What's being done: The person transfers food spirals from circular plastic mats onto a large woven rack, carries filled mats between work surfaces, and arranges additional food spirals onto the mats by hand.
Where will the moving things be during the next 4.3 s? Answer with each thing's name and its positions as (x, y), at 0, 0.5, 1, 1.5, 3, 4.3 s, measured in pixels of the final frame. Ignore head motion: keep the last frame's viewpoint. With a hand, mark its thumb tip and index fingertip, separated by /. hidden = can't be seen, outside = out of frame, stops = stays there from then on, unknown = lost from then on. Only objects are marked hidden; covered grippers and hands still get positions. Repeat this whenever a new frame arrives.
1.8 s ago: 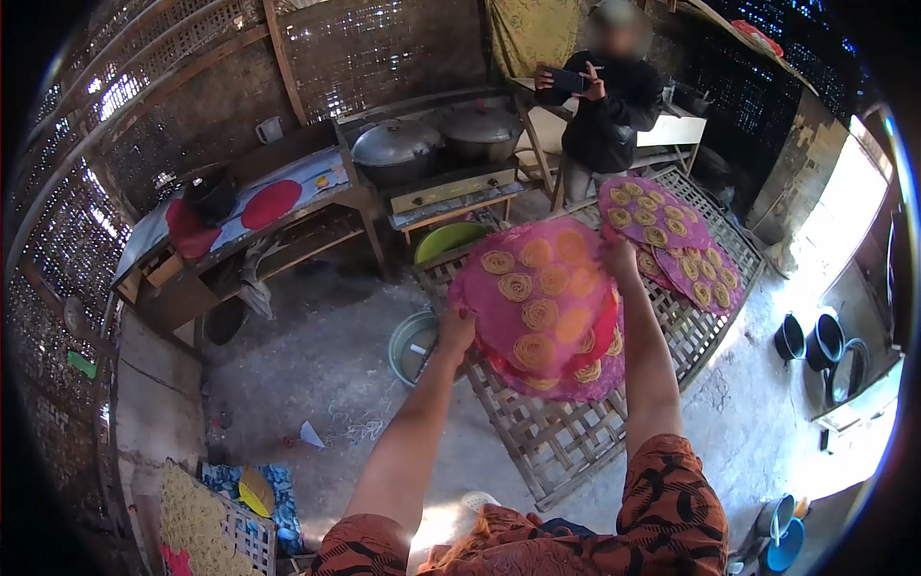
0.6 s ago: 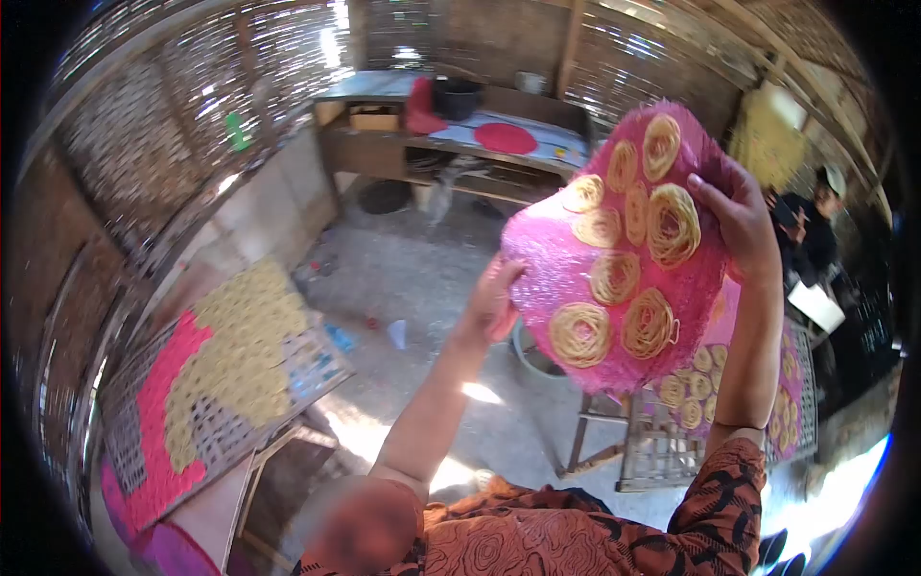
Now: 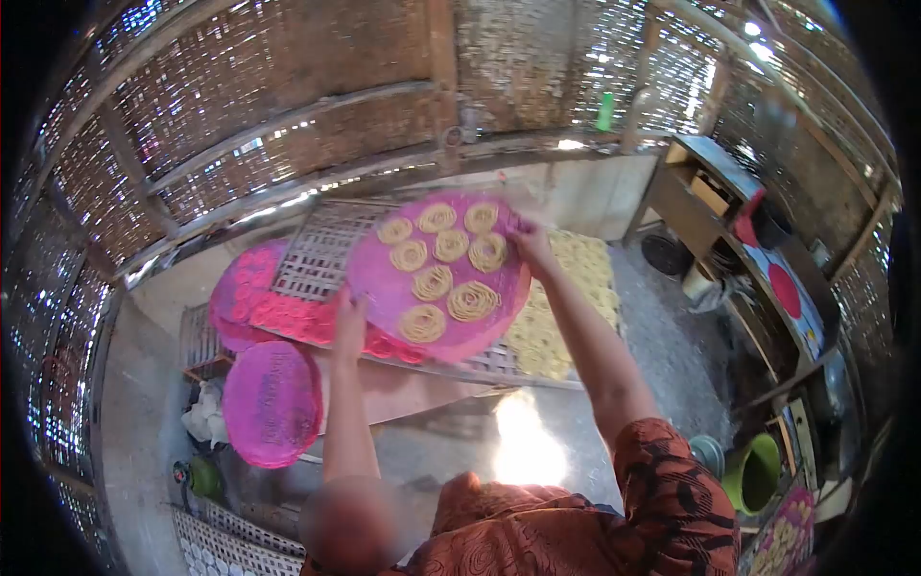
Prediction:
round purple plastic mat: (439, 274) (419, 303) stops
yellow food spiral: (394, 229) (381, 277) (381, 277) (381, 277) (385, 224) (400, 210)
yellow food spiral: (436, 217) (412, 267) (412, 267) (412, 267) (401, 215) (412, 220)
yellow food spiral: (482, 216) (444, 266) (444, 266) (444, 266) (444, 266) (432, 221)
yellow food spiral: (409, 255) (390, 288) (391, 273) (367, 227) hidden (396, 232)
yellow food spiral: (452, 243) (420, 281) (437, 227) (388, 220) (410, 208) (410, 208)
yellow food spiral: (488, 251) (454, 289) stops
yellow food spiral: (432, 282) (420, 313) (420, 313) (420, 313) (420, 313) (418, 266)
yellow food spiral: (472, 300) (449, 322) stops
yellow food spiral: (422, 323) (420, 343) stops
left hand: (371, 299)/(368, 288) (389, 323)/(386, 315) (390, 283)/(392, 280) (354, 222)/(360, 223) (367, 212)/(370, 213) (412, 246)/(414, 245)
right hand: (509, 236)/(510, 227) (425, 290)/(429, 288) (437, 221)/(436, 224) (392, 217)/(395, 216) (392, 201)/(392, 203) (433, 211)/(435, 210)

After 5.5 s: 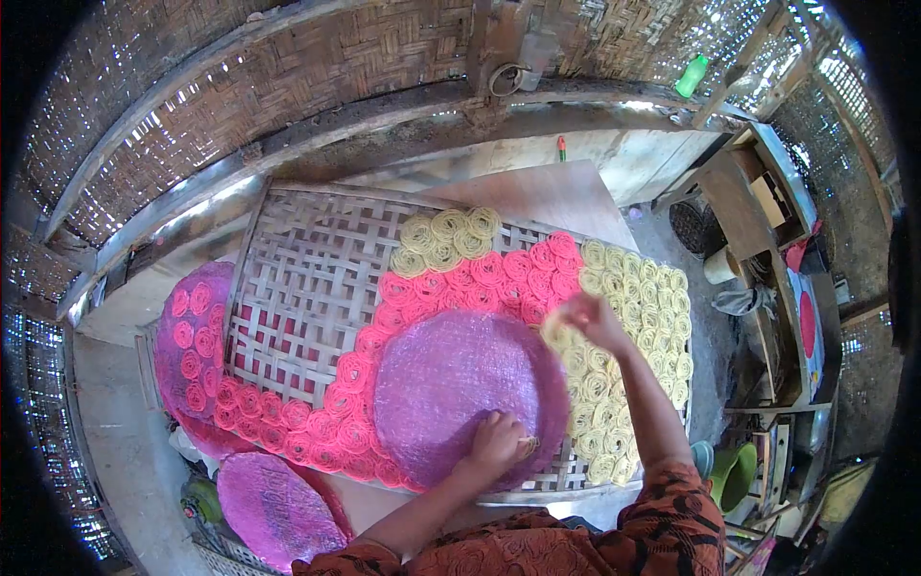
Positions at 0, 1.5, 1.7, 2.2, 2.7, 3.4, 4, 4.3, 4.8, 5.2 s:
round purple plastic mat: (468, 399) (468, 399) (468, 399) (446, 424) (296, 476) (286, 502) stops
yellow food spiral: (524, 445) (488, 484) (390, 441) (309, 397) stops
yellow food spiral: hidden hidden hidden hidden (351, 452) (391, 400) (323, 368) stops
yellow food spiral: hidden hidden hidden hidden (359, 488) (391, 459) (316, 439) (281, 375) stops
yellow food spiral: hidden hidden hidden hidden (435, 356) (435, 356) (435, 356) (443, 348) (379, 348) (339, 340)
left hand: (529, 436)/(520, 426) (473, 492)/(469, 485) (370, 443)/(367, 431) (291, 407)/(282, 390) (170, 426)/(157, 409) (397, 442)/(385, 430) (319, 426)/(319, 417) (285, 373)/(277, 360) (437, 454)/(430, 436) (444, 454)/(436, 434)
right hand: (563, 315)/(562, 307) (492, 466)/(480, 453) (514, 435)/(533, 405) (499, 430)/(506, 420) (277, 535)/(277, 520) (389, 385)/(397, 373) (340, 356)/(329, 347) (459, 347)/(470, 340) (376, 337)/(380, 324) (411, 365)/(396, 350)

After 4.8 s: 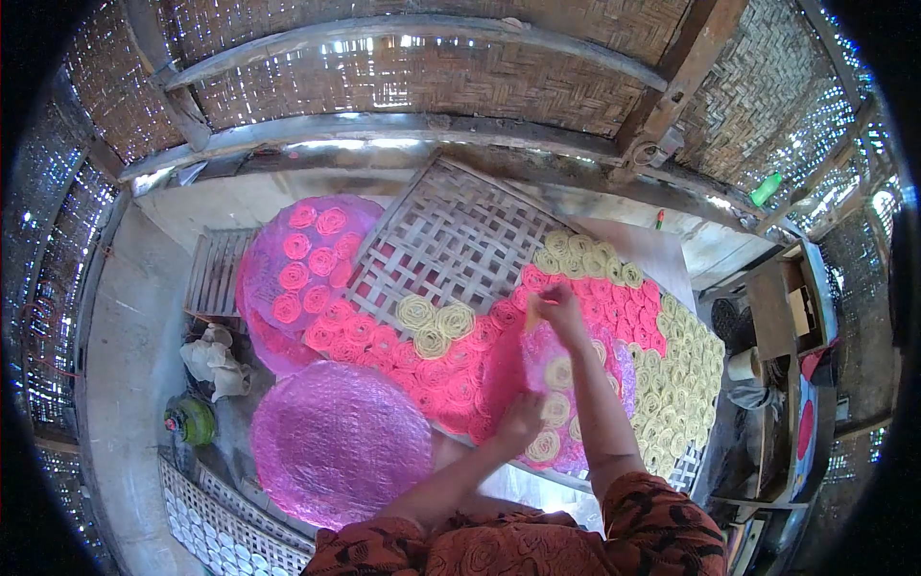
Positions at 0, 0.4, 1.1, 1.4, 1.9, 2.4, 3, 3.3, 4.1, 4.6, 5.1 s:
yellow food spiral: (534, 312) (479, 302) (479, 302) (479, 302) (479, 302) (479, 302) (479, 302) (479, 302) hidden hidden hidden
yellow food spiral: (560, 373) (560, 373) (514, 280) (501, 284) (501, 284) (501, 284) (501, 284) (501, 284) hidden hidden hidden
yellow food spiral: (554, 409) (556, 409) (565, 416) (516, 336) (515, 266) (512, 266) (512, 266) (512, 266) hidden hidden hidden
yellow food spiral: (543, 445) (543, 445) (543, 445) (543, 445) (543, 445) (545, 447) (390, 326) (388, 318) (397, 322) stops
yellow food spiral: (605, 390) (605, 390) (605, 390) (605, 390) (605, 390) (605, 390) (585, 358) (519, 308) (383, 316) (409, 296) hidden
yellow food spiral: hidden hidden hidden hidden hidden hidden hidden hidden (321, 407) (340, 400) (431, 290)
left hand: (545, 415)/(544, 398) (546, 419)/(544, 400) (559, 416)/(556, 408) (517, 337)/(516, 326) (541, 411)/(540, 394) (550, 445)/(552, 433) (385, 324)/(381, 310) (383, 315)/(378, 298) (310, 402)/(306, 386) (331, 395)/(327, 376) (396, 326)/(380, 303)
right hand: (537, 302)/(543, 293) (551, 334)/(542, 319) (522, 285)/(523, 272) (514, 303)/(509, 293) (527, 262)/(525, 256) (594, 356)/(601, 356) (591, 359)/(599, 353) (528, 307)/(532, 284) (400, 306)/(400, 300) (431, 291)/(422, 272) (427, 290)/(422, 270)

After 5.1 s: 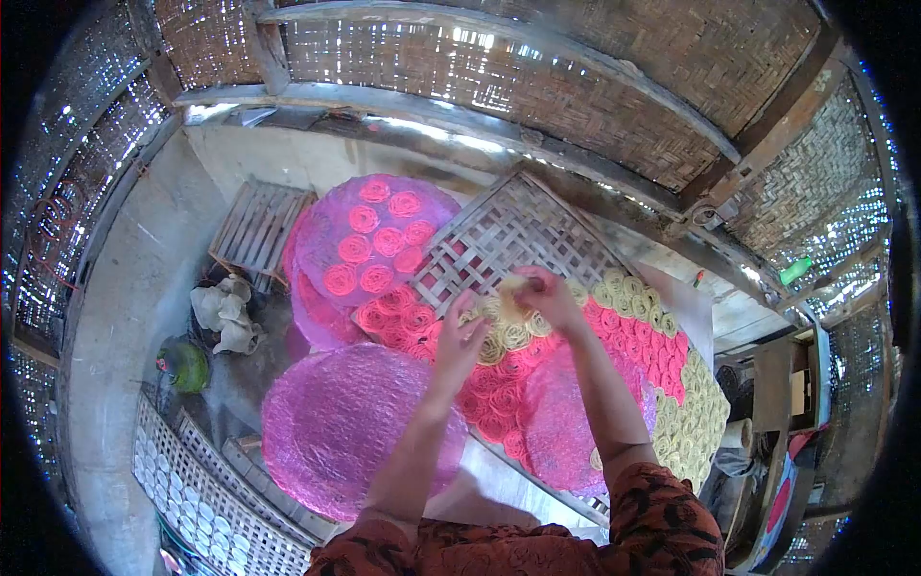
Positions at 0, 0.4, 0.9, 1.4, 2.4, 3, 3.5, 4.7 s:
round pink plastic mat: (587, 418) (587, 418) (587, 418) (580, 400) (563, 406) (337, 426) (340, 433) (340, 433)
yellow food spiral: hidden hidden (622, 424) (595, 309) (566, 305) hidden hidden hidden
yellow food spiral: hidden hidden (608, 457) (592, 413) (560, 279) hidden hidden hidden
yellow food spiral: hidden hidden hidden hidden hidden (616, 367) (602, 272) (574, 261)
yellow food spiral: hidden hidden hidden hidden hidden (572, 405) (572, 405) (536, 348)
left hand: (483, 327)/(469, 300) (527, 408)/(525, 392) (608, 450)/(607, 442) (587, 410)/(589, 396) (551, 382)/(547, 370) (278, 462)/(269, 456) (564, 394)/(566, 378) (551, 344)/(544, 337)
right hand: (515, 298)/(511, 277) (562, 304)/(556, 286) (625, 429)/(631, 438) (604, 314)/(617, 297) (578, 275)/(575, 265) (625, 376)/(629, 379) (618, 279)/(623, 274) (577, 268)/(581, 254)

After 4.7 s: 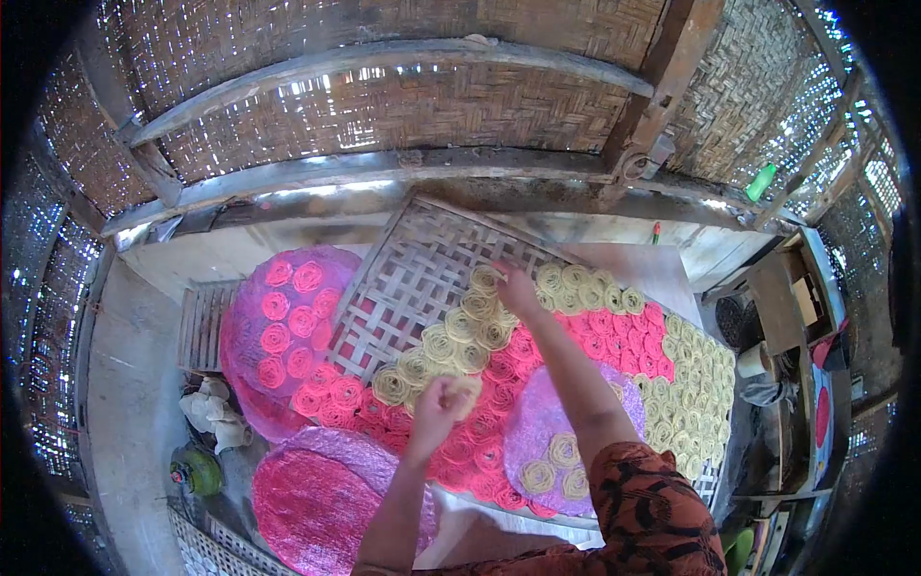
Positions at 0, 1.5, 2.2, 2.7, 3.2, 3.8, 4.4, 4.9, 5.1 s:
yellow food spiral: (538, 477) (544, 479) (479, 407) (517, 255) (555, 254) hidden hidden hidden hidden
yellow food spiral: (566, 449) (572, 457) (548, 256) hidden hidden hidden hidden hidden hidden
yellow food spiral: hidden (607, 397) (607, 397) (607, 397) (607, 397) (557, 267) hidden hidden hidden
yellow food spiral: hidden hidden (598, 433) (598, 433) (598, 433) (607, 439) (364, 368) stops
left hand: (468, 393)/(462, 385) (542, 473)/(539, 466) (478, 409)/(477, 400) (485, 395)/(472, 374) (575, 442)/(572, 423) (602, 441)/(600, 429) (366, 359)/(362, 347) (459, 409)/(456, 388) (576, 479)/(581, 465)
right hand: (492, 287)/(492, 269) (578, 455)/(573, 446) (547, 275)/(551, 259) (518, 249)/(517, 234) (625, 357)/(627, 358) (562, 266)/(562, 261) (627, 373)/(626, 362) (635, 423)/(634, 413) (618, 430)/(612, 419)

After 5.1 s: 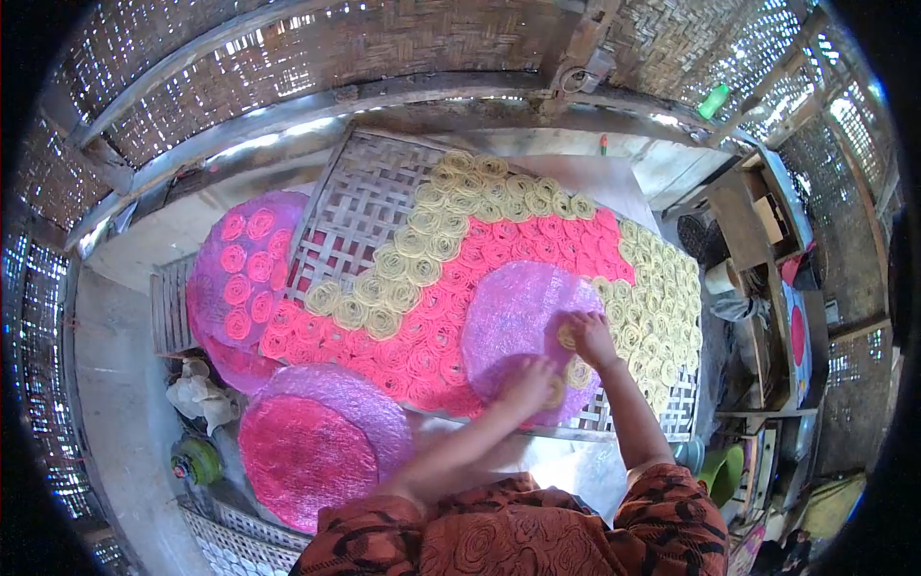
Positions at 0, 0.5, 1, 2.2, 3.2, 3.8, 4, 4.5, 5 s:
round lilac plastic mat: (534, 343) (534, 343) (534, 343) (534, 343) (254, 430) (296, 451) (315, 443) (306, 439) (190, 479)
stack of pink plastic mats: hidden hidden hidden hidden hidden (317, 457) (326, 448) (322, 445) (190, 515)
yellow food spiral: (570, 334) (446, 237) hidden hidden hidden hidden hidden hidden hidden
yellow food spiral: (551, 392) (556, 403) (340, 297) hidden hidden hidden hidden hidden hidden
left hand: (546, 382)/(548, 367) (545, 402)/(544, 392) (321, 316)/(314, 303) (528, 424)/(532, 406) (253, 508)/(251, 505) (301, 524)/(292, 520) (322, 521)/(302, 514) (302, 515)/(297, 505) (166, 520)/(160, 502)
right hand: (581, 330)/(573, 319) (444, 240)/(444, 231) (334, 295)/(330, 282) (578, 369)/(583, 363) (378, 376)/(376, 373) (380, 433)/(386, 433) (383, 433)/(394, 427) (420, 415)/(412, 414) (462, 415)/(447, 415)

